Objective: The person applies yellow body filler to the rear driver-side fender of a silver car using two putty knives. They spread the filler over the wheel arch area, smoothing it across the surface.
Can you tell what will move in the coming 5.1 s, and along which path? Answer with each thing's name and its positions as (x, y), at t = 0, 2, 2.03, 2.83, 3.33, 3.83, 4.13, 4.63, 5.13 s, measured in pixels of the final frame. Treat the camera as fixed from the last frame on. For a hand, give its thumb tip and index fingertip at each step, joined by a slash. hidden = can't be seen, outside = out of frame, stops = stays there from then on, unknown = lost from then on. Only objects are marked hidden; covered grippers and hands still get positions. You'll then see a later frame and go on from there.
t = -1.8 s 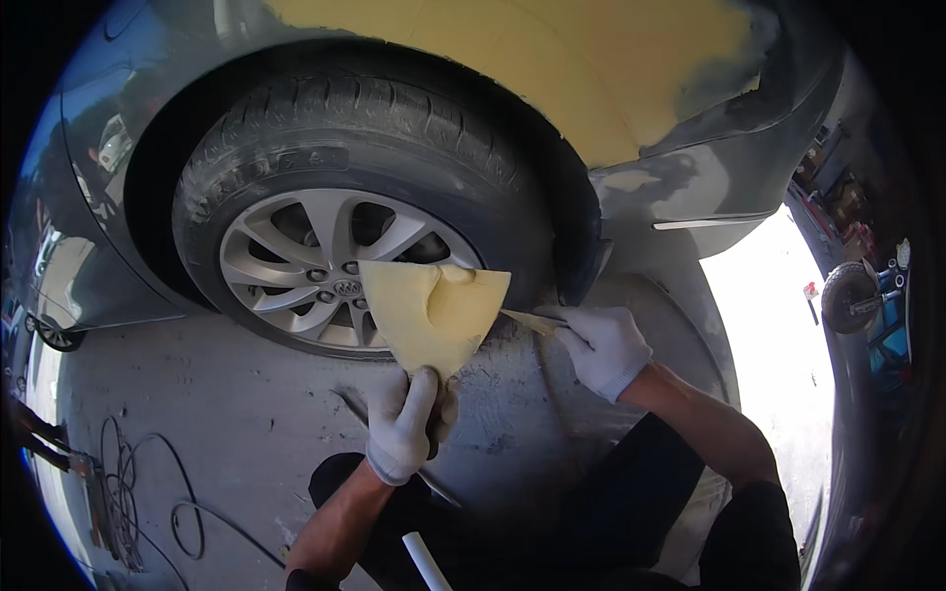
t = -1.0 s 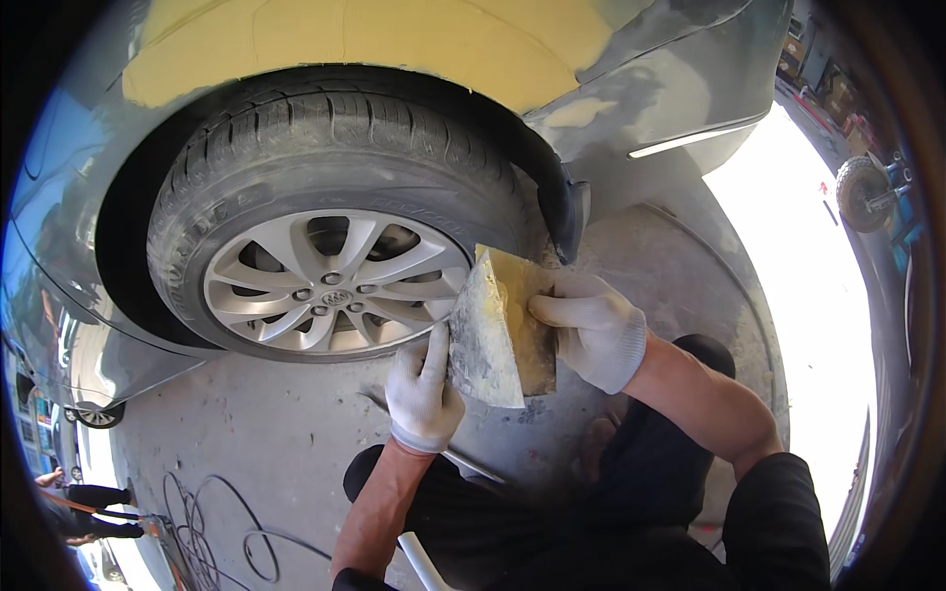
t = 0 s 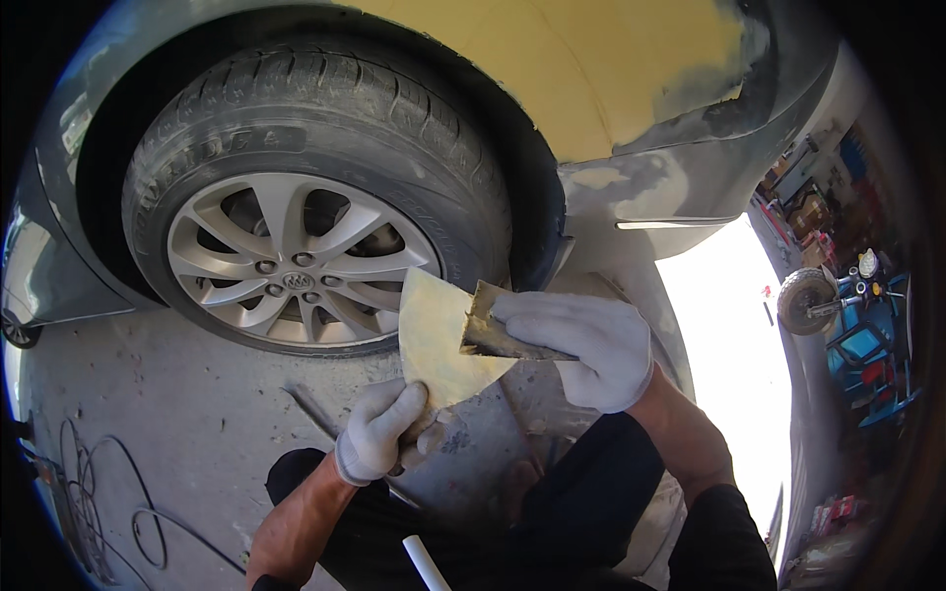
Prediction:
triangular putty knife with handle: (443, 347) (428, 325) (411, 316) (419, 323) (445, 344) (451, 341) (392, 316) (428, 323) (507, 412)
rectangular metal filler spreader: (510, 331) (525, 322) (519, 324) (534, 334) (513, 314) (498, 269) (555, 272) (529, 328) (503, 322)
left hand: (414, 379)/(439, 421) (403, 361)/(422, 395) (396, 359)/(416, 387) (389, 375)/(392, 325) (407, 370)/(437, 413) (412, 368)/(428, 411) (371, 350)/(402, 388) (393, 360)/(423, 400) (462, 416)/(458, 456)
right hand: (547, 338)/(520, 320) (548, 327)/(542, 315) (546, 326)/(541, 316) (563, 320)/(542, 300) (548, 333)/(531, 312) (530, 277)/(504, 267) (585, 275)/(565, 263) (551, 329)/(533, 308) (508, 294)/(485, 287)

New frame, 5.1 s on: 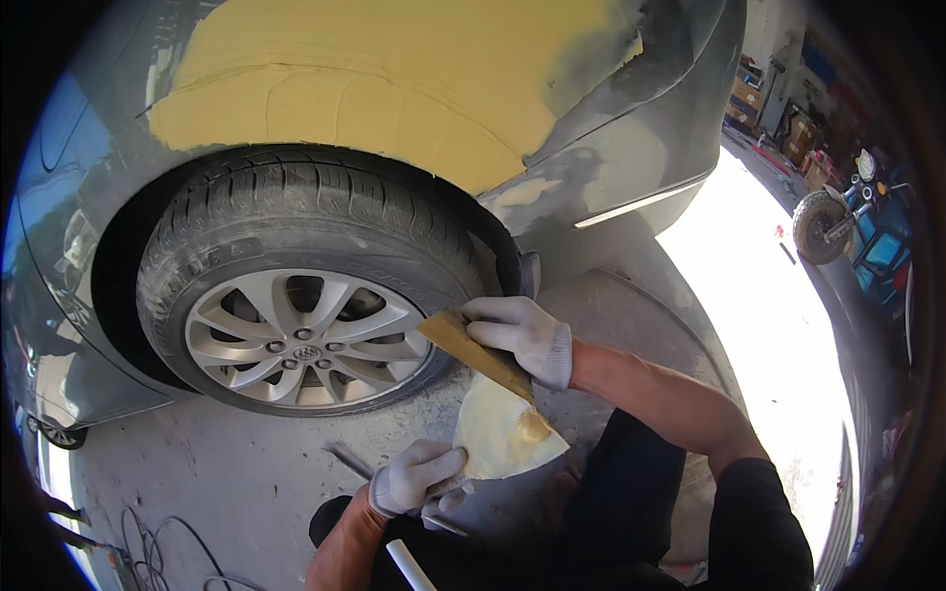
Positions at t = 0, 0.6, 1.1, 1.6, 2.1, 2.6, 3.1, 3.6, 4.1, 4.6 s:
triangular putty knife with handle: (501, 434) (385, 364) (376, 362) (393, 360) (415, 360) (423, 366) (422, 372) (426, 375) (417, 375) (437, 380)
rectangular metal filler spreader: (476, 353) (497, 355) (499, 326) outside outside outside outside (567, 77) (610, 138) (497, 342)
left hand: (457, 446)/(465, 482) (384, 404)/(409, 420) (378, 402)/(403, 413) (398, 405)/(419, 417) (412, 403)/(433, 417) (417, 409)/(437, 422) (417, 412)/(433, 425) (421, 415)/(437, 429) (416, 415)/(435, 430) (416, 421)/(444, 445)
right hand: (471, 328)/(455, 325) (501, 339)/(492, 334) (510, 325)/(498, 310) (405, 22)/(327, 11) (211, 9)/(183, 17) outside (500, 37)/(445, 28) (581, 124)/(543, 110) (626, 176)/(597, 154) (514, 349)/(478, 323)

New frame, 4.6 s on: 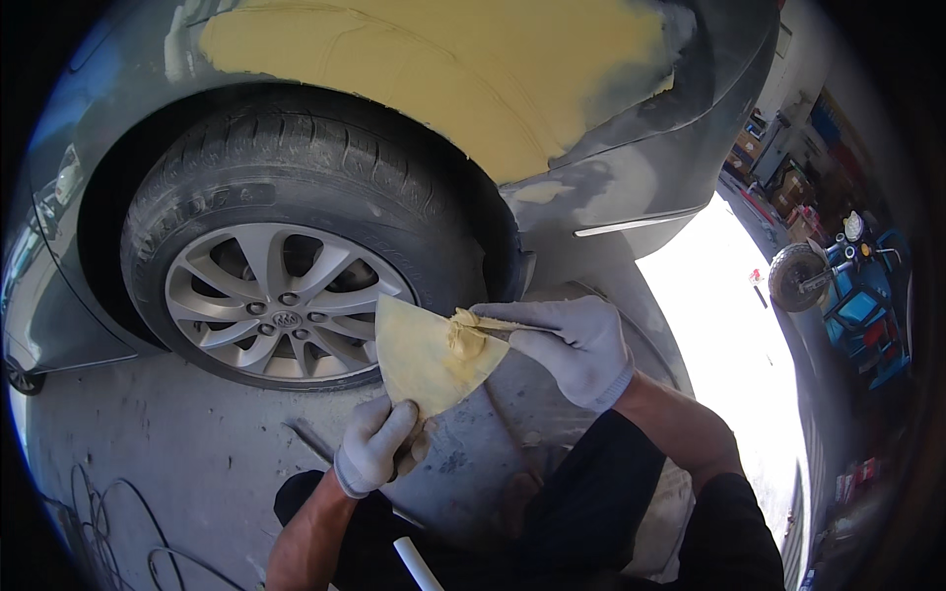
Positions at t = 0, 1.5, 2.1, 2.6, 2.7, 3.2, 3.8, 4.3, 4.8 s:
triangular putty knife with handle: (430, 359) (388, 341) (389, 349) (393, 352) (397, 351) (401, 355) (417, 363) (389, 335) (394, 351)
rectangular metal filler spreader: (506, 325) outside outside (598, 63) (611, 79) (648, 161) (481, 342) (506, 309) (473, 293)
left hand: (406, 399)/(428, 427) (379, 380)/(401, 405) (380, 387)/(402, 412) (386, 388)/(406, 412) (387, 388)/(407, 413) (388, 389)/(408, 414) (399, 400)/(410, 435) (385, 378)/(406, 398) (400, 393)/(414, 404)
right hand: (521, 334)/(490, 305) outside outside (607, 105)/(571, 79) (614, 123)/(582, 100) (645, 193)/(624, 170) (510, 348)/(479, 328) (539, 320)/(517, 299) (468, 340)/(439, 323)

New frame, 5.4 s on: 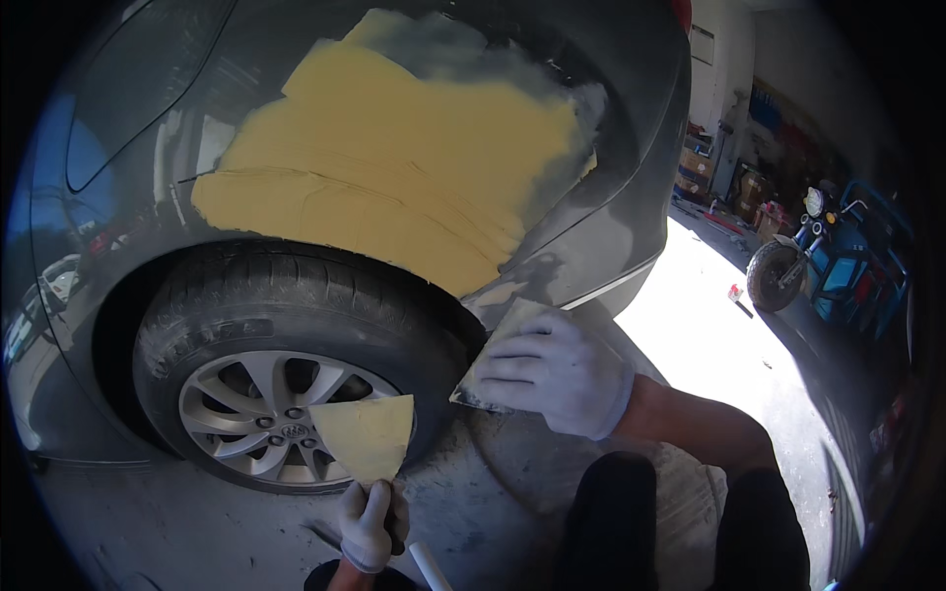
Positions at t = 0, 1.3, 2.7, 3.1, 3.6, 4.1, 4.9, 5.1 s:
triangular putty knife with handle: (367, 439) (387, 448) (424, 456) (397, 454) (401, 446) (401, 451) (405, 456) (411, 452)
rectangular metal filler spreader: (506, 355) (476, 85) (475, 391) (474, 439) (336, 62) (424, 68) (559, 237) (554, 282)
left hand: (378, 481)/(394, 489) (394, 487)/(408, 495) (413, 490)/(431, 514) (391, 493)/(416, 513) (399, 481)/(420, 501) (397, 486)/(414, 509) (399, 488)/(421, 505) (404, 486)/(425, 505)
right hand: (515, 386)/(483, 388) (514, 105)/(462, 98) (497, 402)/(474, 382) (505, 424)/(469, 424) (393, 56)/(347, 53) (460, 87)/(408, 82) (574, 266)/(544, 251) (582, 303)/(554, 280)

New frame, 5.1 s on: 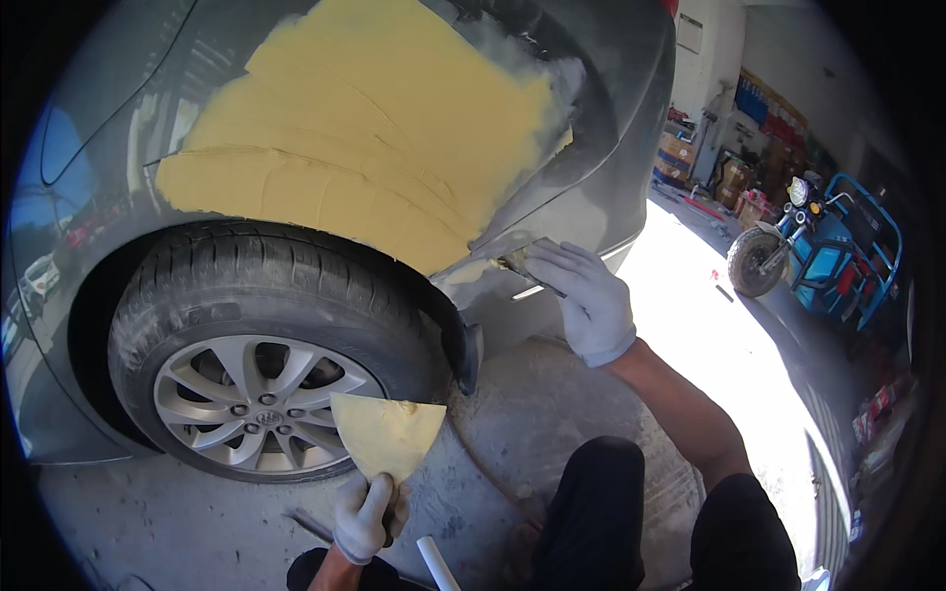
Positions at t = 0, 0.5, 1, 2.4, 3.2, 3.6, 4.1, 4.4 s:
rectangular metal filler spreader: (529, 262) (441, 405) (387, 165) (450, 146) (522, 215) (519, 269) (432, 405) (439, 410)
right hand: (559, 283)/(530, 259) (463, 405)/(430, 395) (433, 192)/(373, 186) (480, 178)/(432, 170) (529, 249)/(501, 236) (546, 291)/(518, 272) (452, 408)/(418, 393) (467, 408)/(435, 404)

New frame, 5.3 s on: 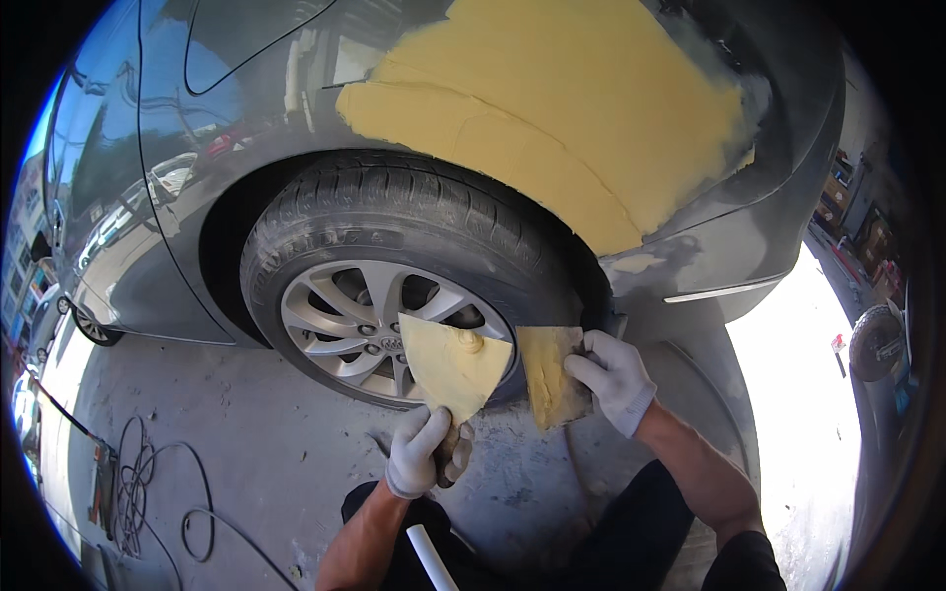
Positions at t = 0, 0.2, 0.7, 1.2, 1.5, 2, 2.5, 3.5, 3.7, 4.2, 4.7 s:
triangular putty knife with handle: (451, 371) (395, 354) (314, 368) (347, 350) (341, 361) (341, 365) (348, 370) (353, 377) stops
rectangular metal filler spreader: (554, 375) (528, 348) (442, 323) (384, 185) (390, 177) (382, 159) (384, 154) (400, 155) (404, 154) (414, 157) (423, 158)
left hand: (437, 406)/(462, 435) (397, 394)/(431, 419) (316, 417)/(362, 440) (352, 382)/(381, 401) (346, 393)/(370, 408) (342, 393)/(368, 416) (348, 398)/(375, 422) (357, 407)/(381, 428) stops
right hand: (565, 359)/(570, 366) (545, 341)/(546, 337) (448, 335)/(467, 349) (389, 194)/(408, 214) (395, 185)/(413, 213) (393, 172)/(413, 201) (398, 165)/(416, 192) (413, 165)/(423, 190) (416, 166)/(426, 190) (426, 168)/(435, 196) (436, 168)/(446, 202)

